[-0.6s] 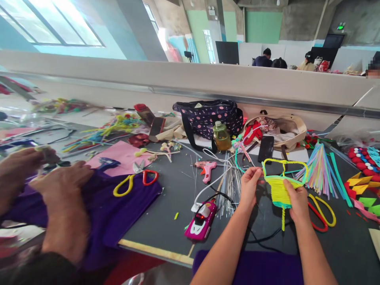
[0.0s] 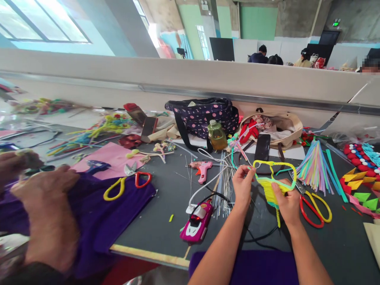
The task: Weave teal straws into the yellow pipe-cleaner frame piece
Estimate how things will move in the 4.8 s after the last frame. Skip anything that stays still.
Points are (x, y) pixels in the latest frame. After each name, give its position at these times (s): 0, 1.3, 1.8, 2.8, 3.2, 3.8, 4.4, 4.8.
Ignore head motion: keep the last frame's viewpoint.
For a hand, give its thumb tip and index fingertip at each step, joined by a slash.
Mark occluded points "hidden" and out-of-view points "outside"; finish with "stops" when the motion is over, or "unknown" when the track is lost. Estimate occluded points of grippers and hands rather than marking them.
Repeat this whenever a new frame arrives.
yellow pipe-cleaner frame with teal trim: (274, 187) (281, 185) (283, 185) (282, 185) (276, 186) stops
left hand: (256, 168)/(253, 171) (267, 175)/(266, 174) (264, 174)/(263, 172) (260, 171)/(260, 172) (263, 172)/(263, 172) (261, 171)/(262, 174) stops
right hand: (274, 185)/(273, 187) (283, 181)/(281, 184) (288, 178)/(285, 181) (287, 183)/(287, 184) (281, 187)/(279, 189) (279, 186)/(279, 189) (283, 179)/(281, 181) (282, 178)/(279, 181)

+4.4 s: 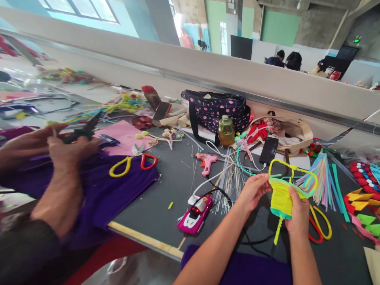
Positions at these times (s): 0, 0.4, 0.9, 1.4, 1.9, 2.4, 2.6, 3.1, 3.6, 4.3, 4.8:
left hand: (270, 176)/(270, 180) (269, 177)/(269, 181) (271, 177)/(272, 176) (273, 178)/(274, 178) (269, 175)/(268, 178) (267, 175)/(266, 179) (267, 177)/(267, 178) stops
right hand: (290, 187)/(287, 188) (288, 186)/(284, 188) (289, 189)/(286, 191) (288, 189)/(285, 189) (290, 189)/(287, 191) (291, 190)/(289, 191) (289, 190)/(286, 192) (290, 192)/(288, 194) (287, 193)/(284, 197) (286, 190)/(284, 191) (288, 189)/(287, 190)

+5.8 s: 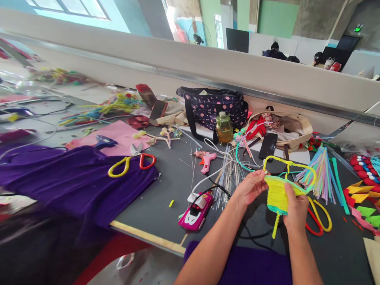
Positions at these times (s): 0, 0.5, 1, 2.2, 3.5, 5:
left hand: (267, 175)/(268, 175) (270, 173)/(264, 168) (270, 174)/(269, 175) (265, 174)/(265, 174) (268, 171)/(267, 173) (266, 170)/(265, 169)

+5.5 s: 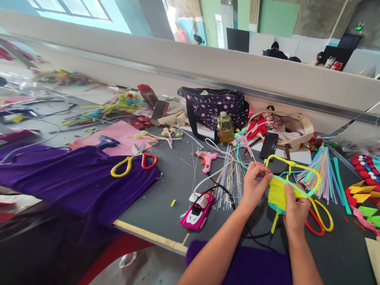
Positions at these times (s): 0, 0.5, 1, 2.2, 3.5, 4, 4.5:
left hand: (272, 175)/(271, 173) (267, 168)/(265, 171) (266, 170)/(264, 172) (270, 172)/(269, 171) (268, 174)/(269, 174) (266, 168)/(266, 171) (272, 174)/(264, 176)

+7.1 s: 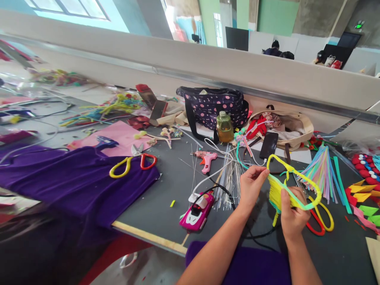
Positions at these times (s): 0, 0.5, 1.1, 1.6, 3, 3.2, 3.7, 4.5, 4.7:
right hand: (285, 192)/(282, 193) (283, 194)/(280, 195) (288, 183)/(286, 186) (290, 183)/(285, 185) (285, 182)/(280, 183) (289, 181)/(286, 184) (285, 188)/(282, 191) (284, 190)/(281, 193) (283, 190)/(281, 193)

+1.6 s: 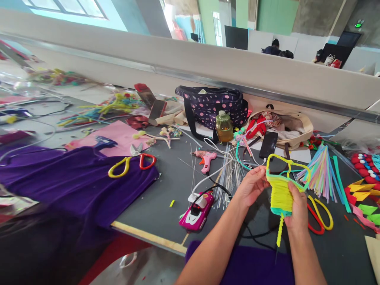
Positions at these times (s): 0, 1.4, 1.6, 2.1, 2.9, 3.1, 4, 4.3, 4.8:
right hand: (289, 182)/(285, 184) (285, 181)/(280, 182) (289, 181)/(285, 183) (285, 187)/(282, 190) stops

